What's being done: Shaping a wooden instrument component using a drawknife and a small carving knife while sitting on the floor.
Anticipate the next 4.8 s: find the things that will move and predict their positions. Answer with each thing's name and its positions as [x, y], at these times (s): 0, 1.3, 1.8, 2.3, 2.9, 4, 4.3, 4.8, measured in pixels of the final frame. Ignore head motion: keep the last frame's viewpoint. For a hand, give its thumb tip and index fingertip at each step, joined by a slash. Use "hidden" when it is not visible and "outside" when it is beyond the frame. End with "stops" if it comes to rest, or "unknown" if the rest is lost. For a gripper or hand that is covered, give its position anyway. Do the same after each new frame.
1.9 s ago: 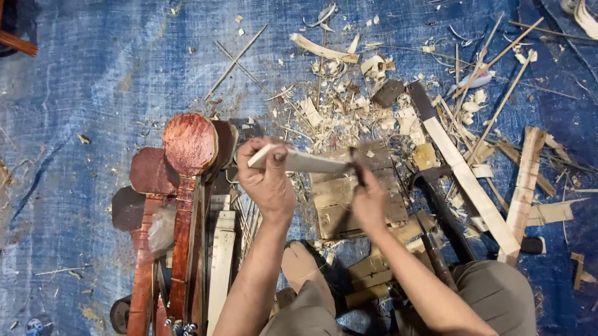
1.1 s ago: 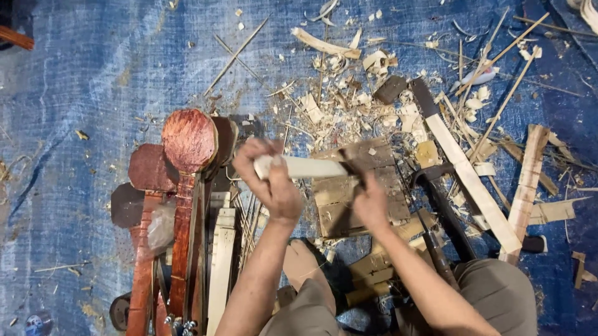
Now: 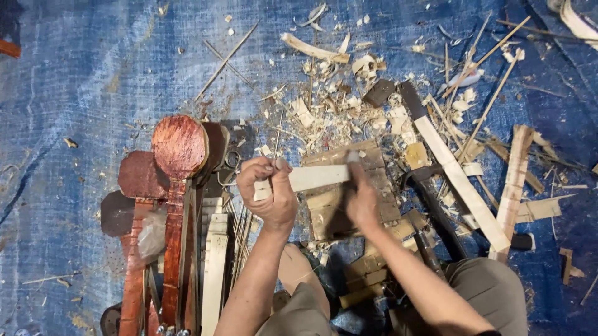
pale flat wooden strip: [305, 178] [315, 176] [316, 176] [332, 184] [329, 194] [324, 192] [320, 192] [319, 190]
small piece of sandpaper: [353, 166] [313, 160] [321, 161] [324, 162] [322, 171] [305, 173] [349, 161] [344, 161]
left hand: [279, 160]/[268, 174] [291, 157]/[282, 170] [299, 155]/[292, 167] [313, 159]/[306, 174] [309, 183]/[298, 200] [296, 185]/[286, 196] stops
right hand: [349, 195]/[345, 165] [322, 193]/[314, 173] [333, 199]/[327, 165] [333, 190]/[322, 166] [332, 199]/[318, 172] [321, 200]/[309, 178] [355, 176]/[339, 160] [351, 182]/[337, 163]

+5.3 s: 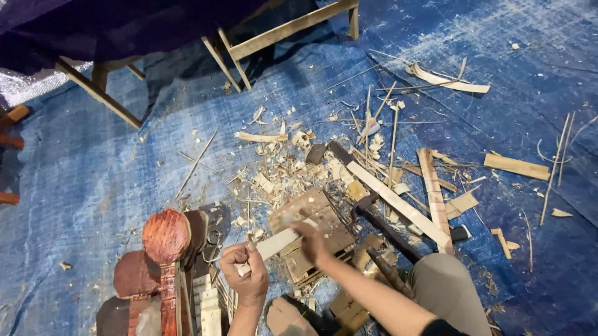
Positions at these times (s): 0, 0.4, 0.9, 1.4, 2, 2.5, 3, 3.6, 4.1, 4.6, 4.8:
pale flat wooden strip: [274, 245] [277, 239] [273, 239] [274, 246] [273, 249] [276, 244] [277, 245] [280, 246] [325, 200] [343, 216] [329, 237]
small piece of sandpaper: [294, 224] [253, 232] [299, 220] [303, 221] [304, 227] [304, 220] [298, 224] [288, 237] [306, 218] [308, 252] [347, 208]
left hand: [251, 246]/[242, 256] [252, 244]/[246, 252] [248, 236]/[245, 248] [251, 242]/[246, 260] [248, 246]/[243, 264] [247, 243]/[239, 255] [249, 242]/[243, 254] [261, 242]/[253, 252] [305, 259]/[285, 228] [306, 271]/[294, 246] [304, 282]/[294, 253]
right hand: [294, 230]/[285, 223] [273, 255]/[259, 241] [309, 237]/[294, 222] [308, 235]/[296, 223] [305, 232]/[301, 232] [302, 227]/[296, 224] [298, 234]/[297, 222] [297, 258]/[285, 230] [301, 233]/[302, 225] [333, 258]/[318, 247] [350, 235]/[336, 219]

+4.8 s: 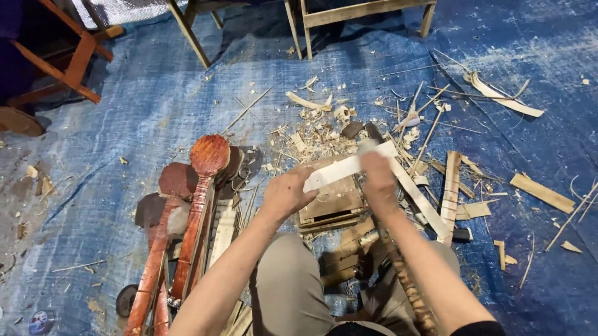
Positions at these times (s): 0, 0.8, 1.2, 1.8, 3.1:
pale flat wooden strip: [346, 167] [350, 159] [345, 161] [315, 175] [303, 158]
small piece of sandpaper: [368, 151] [325, 169] [345, 155] [336, 190] [305, 157]
left hand: [315, 193]/[314, 172] [317, 191]/[310, 174] [314, 193]/[310, 173] [295, 198]/[289, 186] [289, 145]/[291, 147]
right hand: [363, 174]/[356, 157] [337, 181]/[327, 178] [352, 182]/[343, 162] [349, 207]/[335, 191] [308, 181]/[303, 160]

